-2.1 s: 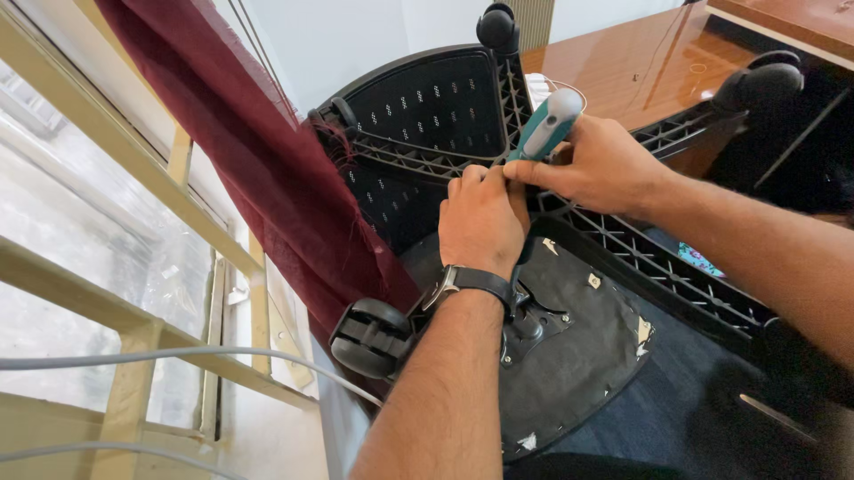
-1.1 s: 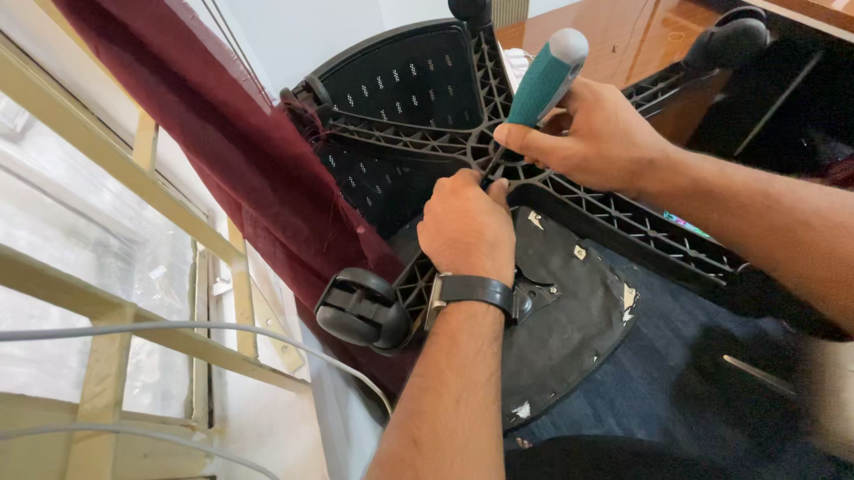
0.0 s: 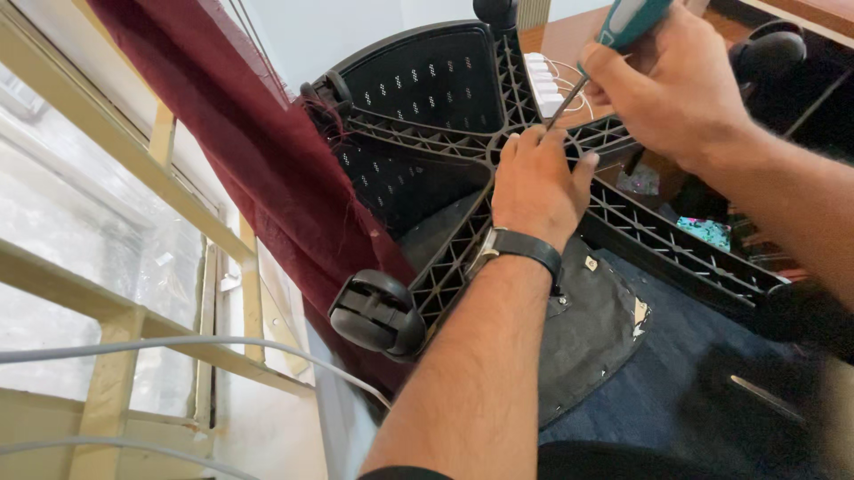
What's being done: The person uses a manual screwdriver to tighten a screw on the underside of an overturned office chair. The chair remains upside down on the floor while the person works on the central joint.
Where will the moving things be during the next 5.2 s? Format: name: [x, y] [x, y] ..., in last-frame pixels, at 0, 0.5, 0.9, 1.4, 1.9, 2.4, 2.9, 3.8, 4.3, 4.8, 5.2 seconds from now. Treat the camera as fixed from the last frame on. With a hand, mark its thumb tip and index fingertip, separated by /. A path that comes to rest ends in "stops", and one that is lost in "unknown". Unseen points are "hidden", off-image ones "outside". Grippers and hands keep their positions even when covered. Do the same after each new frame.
teal and grey screwdriver: [611, 40] [603, 69] [599, 95] [579, 103] [579, 110] [581, 118] [579, 93] [594, 97] [573, 105] [583, 124] [586, 111]
left hand: [593, 156]/[561, 128] [589, 158]/[578, 141] [599, 149]/[582, 127] [573, 141]/[561, 137] [573, 155]/[568, 145] [569, 153]/[567, 144] [576, 159]/[561, 146] [565, 166]/[555, 158] [557, 162]/[558, 157] [568, 174]/[558, 156] [573, 171]/[560, 158]
right hand: [589, 47]/[601, 44] [589, 98]/[603, 89] [578, 128]/[592, 119] [573, 137]/[571, 116] [569, 141]/[573, 110] [576, 150]/[575, 122] [563, 125]/[576, 98] [561, 137]/[579, 106] [561, 144]/[563, 112] [553, 154]/[573, 144] [563, 147]/[576, 127]

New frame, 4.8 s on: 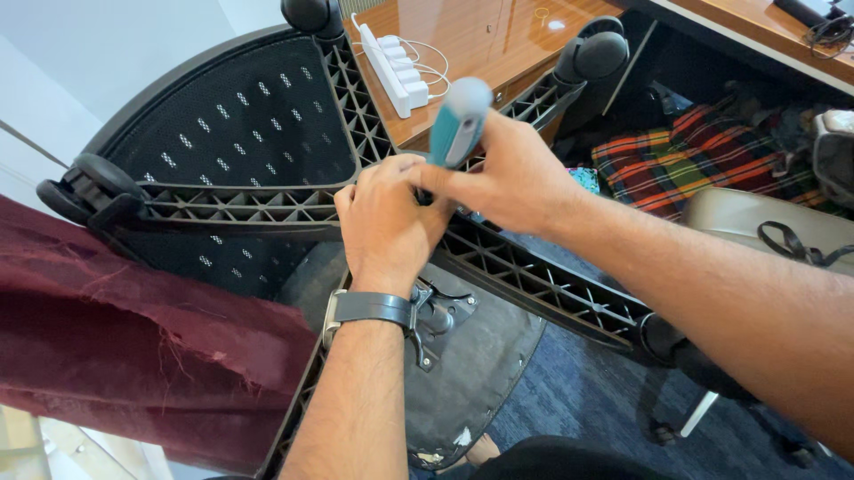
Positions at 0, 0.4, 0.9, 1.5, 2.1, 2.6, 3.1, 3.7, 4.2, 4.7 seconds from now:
teal and grey screwdriver: [452, 137] [452, 124] [432, 139] [454, 120] [443, 130] [437, 138] [437, 125] [446, 106] [462, 101] [423, 112]
left hand: [449, 195]/[433, 175] [453, 191]/[436, 176] [438, 190]/[428, 165] [441, 183]/[429, 176] [449, 192]/[437, 179] [433, 188]/[435, 169] [439, 177]/[429, 155] [441, 171]/[437, 165] [443, 179]/[441, 172] [449, 176]/[434, 163]
right hand: [426, 180]/[447, 160] [435, 174]/[446, 142] [420, 184]/[422, 152] [431, 170]/[437, 126] [423, 179]/[439, 142] [422, 184]/[440, 135] [420, 174]/[425, 127] [439, 166]/[428, 128] [428, 155]/[426, 140] [429, 168]/[429, 130]

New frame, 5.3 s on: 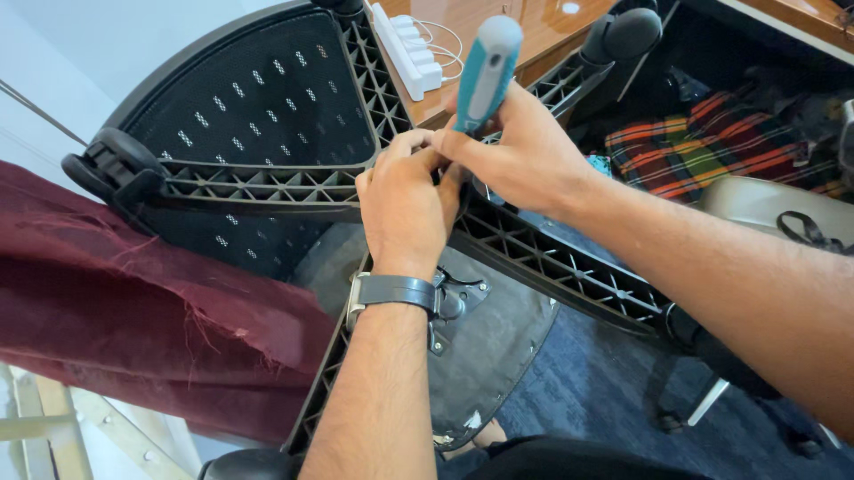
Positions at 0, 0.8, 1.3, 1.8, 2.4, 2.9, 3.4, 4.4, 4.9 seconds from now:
teal and grey screwdriver: [480, 91] [468, 96] [452, 90] [461, 89] [440, 94] [452, 95] [459, 85] [446, 85] [447, 93]
left hand: [462, 170]/[455, 156] [463, 167]/[444, 150] [452, 156]/[434, 141] [450, 160]/[444, 148] [455, 150]/[441, 146] [456, 161]/[456, 160] [460, 159]/[455, 155] [460, 162]/[455, 154] [476, 165]/[455, 153]
right hand: [438, 143]/[452, 113] [438, 151]/[448, 105] [432, 143]/[455, 112] [441, 144]/[456, 110] [442, 145]/[429, 125] [440, 156]/[431, 126] [447, 146]/[453, 127] [452, 138]/[461, 114] [438, 149]/[433, 132]

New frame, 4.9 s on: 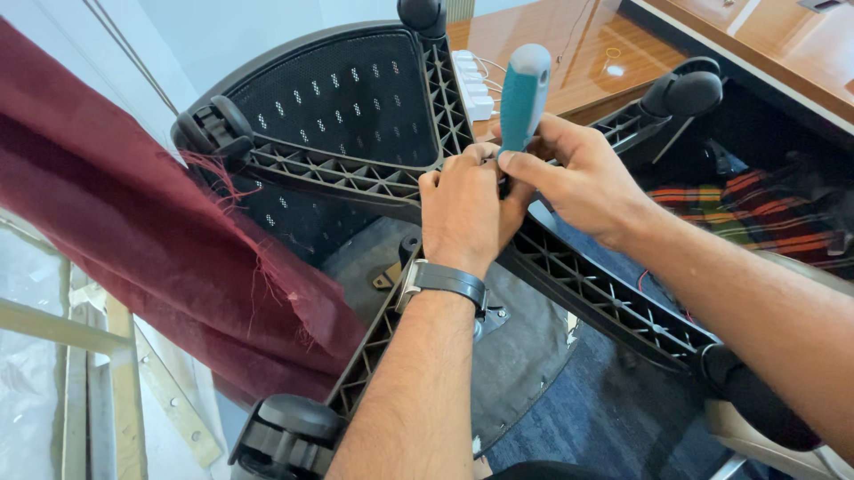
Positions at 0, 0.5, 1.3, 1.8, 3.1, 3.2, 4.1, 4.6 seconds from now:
teal and grey screwdriver: [520, 111] [529, 109] [531, 98] [527, 94] [538, 104] [525, 106] [520, 105] [532, 114]
left hand: [533, 181]/[513, 168] [520, 176]/[509, 167] stops

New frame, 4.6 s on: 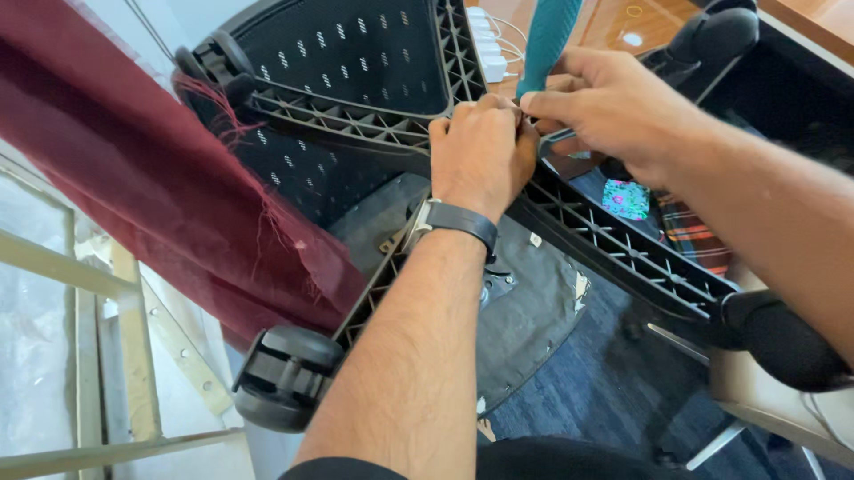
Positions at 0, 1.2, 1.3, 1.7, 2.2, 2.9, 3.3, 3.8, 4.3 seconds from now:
teal and grey screwdriver: [542, 56] [540, 63] [549, 61] [532, 59] [525, 68] [559, 61] [551, 59] [535, 61] [550, 60]
right hand: [527, 105]/[522, 87] [512, 108]/[514, 93] [513, 103]/[516, 86] [512, 96]/[521, 72] [511, 106]/[493, 86] [521, 101]/[525, 96] [515, 104]/[526, 97] [517, 102]/[507, 83] [519, 105]/[515, 81]

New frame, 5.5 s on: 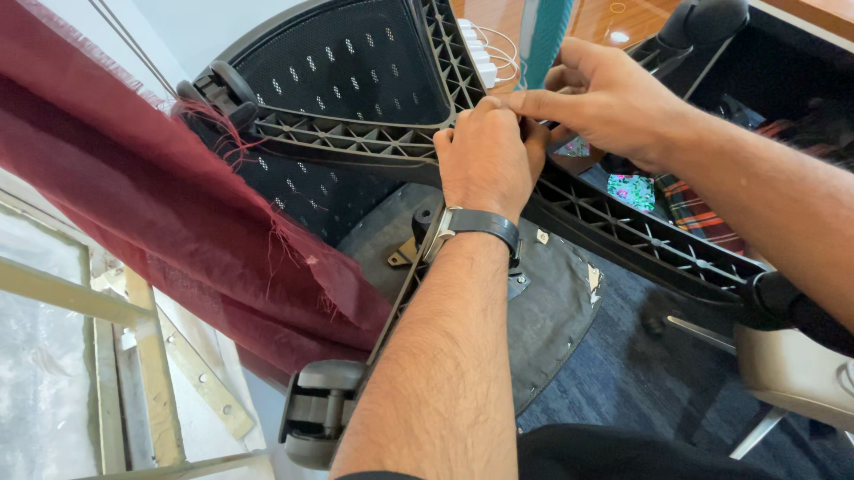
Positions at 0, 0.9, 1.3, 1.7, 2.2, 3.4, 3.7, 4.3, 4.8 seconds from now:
left hand: [539, 130]/[518, 125] [540, 119]/[521, 117] [538, 119]/[518, 124] [541, 118]/[516, 119] [539, 120]/[520, 120] [533, 114]/[520, 116] [527, 117]/[518, 125] [529, 117]/[522, 118] [539, 119]/[528, 92]
right hand: [518, 103]/[522, 81] [521, 104]/[529, 85] [519, 105]/[527, 91] [519, 103]/[520, 84] [516, 98]/[522, 84] [516, 102]/[510, 85] [522, 96]/[521, 83] [554, 96]/[524, 50] [530, 103]/[519, 82]

